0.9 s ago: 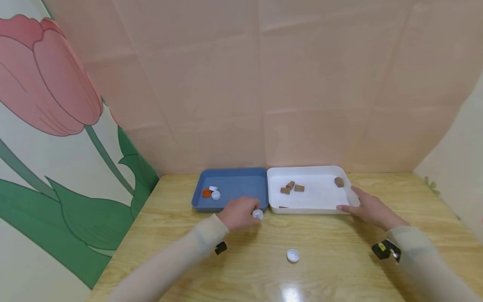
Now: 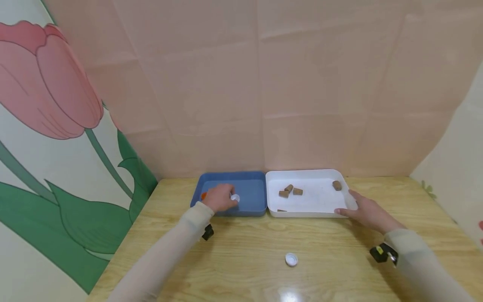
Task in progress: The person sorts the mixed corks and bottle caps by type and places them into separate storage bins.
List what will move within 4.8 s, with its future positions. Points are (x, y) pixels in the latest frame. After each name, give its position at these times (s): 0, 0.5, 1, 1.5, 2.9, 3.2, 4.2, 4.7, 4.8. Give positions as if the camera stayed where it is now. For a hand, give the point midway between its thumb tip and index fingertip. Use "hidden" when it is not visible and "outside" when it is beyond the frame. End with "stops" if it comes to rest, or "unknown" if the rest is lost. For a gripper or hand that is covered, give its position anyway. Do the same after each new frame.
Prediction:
small white bottle cap: (235, 198) (229, 193) (226, 192) (226, 193) (223, 198) stops
left hand: (244, 201) (236, 197) (234, 195) (233, 195) (231, 193) (241, 198) (282, 237) (297, 262) (297, 262)

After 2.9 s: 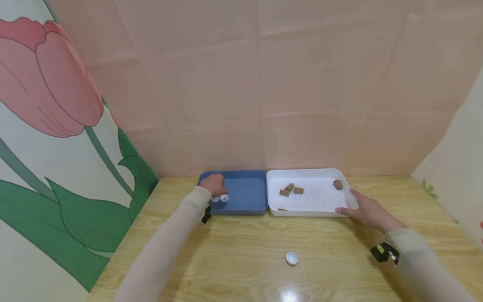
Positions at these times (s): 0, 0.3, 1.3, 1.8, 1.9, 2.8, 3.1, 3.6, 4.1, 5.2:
wide white bottle cap: (292, 258) (292, 258) (292, 258) (292, 258) (291, 258) (294, 259) (295, 261) (292, 260) (283, 248) (252, 201)
left hand: (231, 192) (241, 197) (283, 236) (298, 261) (298, 262) (300, 261) (303, 262) (300, 264) (291, 251) (260, 205)

